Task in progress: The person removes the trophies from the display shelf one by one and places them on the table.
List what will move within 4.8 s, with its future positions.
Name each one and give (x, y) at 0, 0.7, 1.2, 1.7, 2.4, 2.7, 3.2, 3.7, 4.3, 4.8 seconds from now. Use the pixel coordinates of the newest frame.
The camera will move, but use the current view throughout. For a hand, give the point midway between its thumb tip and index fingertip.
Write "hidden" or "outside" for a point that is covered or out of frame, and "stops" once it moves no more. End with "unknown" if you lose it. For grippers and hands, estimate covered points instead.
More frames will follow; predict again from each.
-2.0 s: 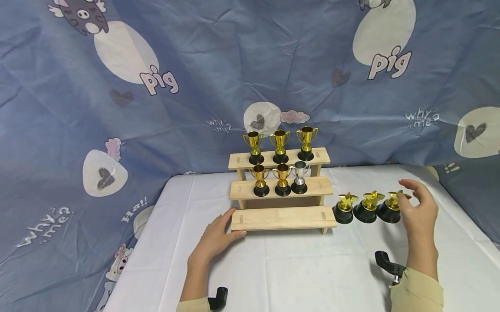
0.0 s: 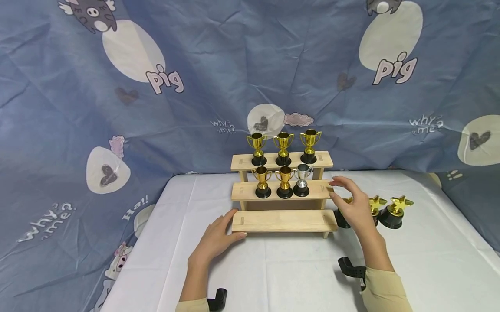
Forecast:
silver trophy cup: (302, 180) (302, 180) (302, 180) (302, 180) (303, 181) (303, 182) (303, 182) (305, 182) (310, 185) (314, 185)
right hand: (326, 184) (318, 186) (306, 187) (300, 186) (296, 186) (297, 186) (297, 186) (299, 187) (305, 189) (309, 191)

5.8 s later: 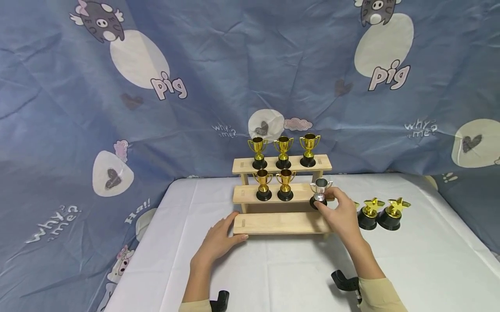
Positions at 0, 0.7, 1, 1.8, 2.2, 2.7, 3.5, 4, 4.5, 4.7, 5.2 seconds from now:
silver trophy cup: (320, 194) (328, 200) (331, 205) (343, 213) (348, 219) (348, 223) (347, 230) (346, 230) (342, 235) stops
right hand: (315, 199) (321, 205) (325, 209) (337, 217) (343, 223) (343, 228) (341, 234) (341, 234) (345, 220) (346, 218) (339, 211)

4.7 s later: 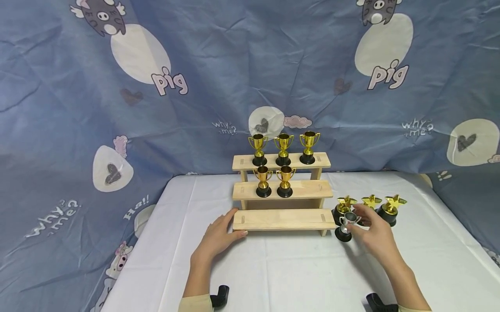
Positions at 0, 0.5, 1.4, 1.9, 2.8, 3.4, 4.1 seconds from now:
right hand: (344, 214) (338, 207) (320, 194) (312, 186) (297, 176) (286, 171) (278, 170)

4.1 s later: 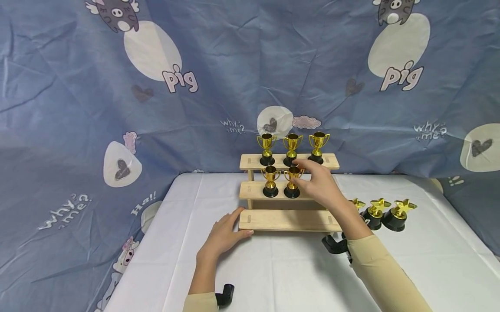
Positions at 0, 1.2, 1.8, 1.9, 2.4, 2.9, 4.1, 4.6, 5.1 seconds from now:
bronze trophy cup: (293, 182) (299, 184) (308, 184) (311, 185) (321, 186) (330, 188) (350, 197) (362, 201) (375, 201)
right hand: (286, 170) (294, 173) (303, 175) (306, 175) (316, 176) (325, 178) (347, 186) (359, 190) (371, 191)

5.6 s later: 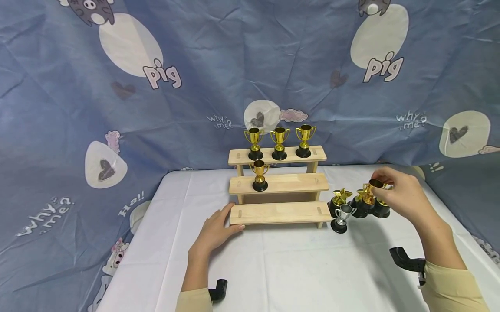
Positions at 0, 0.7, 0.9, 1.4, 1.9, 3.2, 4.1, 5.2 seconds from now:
bronze trophy cup: (370, 195) (364, 206) (362, 208) (357, 214) (357, 213) (357, 215) (351, 217) (351, 217)
right hand: (366, 184) (360, 196) (358, 199) (352, 206) (352, 206) (351, 201) (335, 191) (308, 186)

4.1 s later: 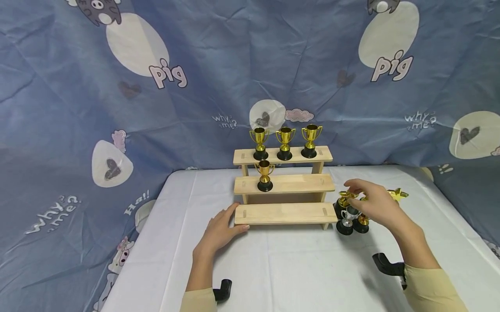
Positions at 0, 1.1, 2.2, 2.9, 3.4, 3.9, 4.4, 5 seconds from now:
right hand: (341, 192) (313, 187) (288, 180) (275, 174) (268, 171) (260, 166) (254, 167) (259, 168)

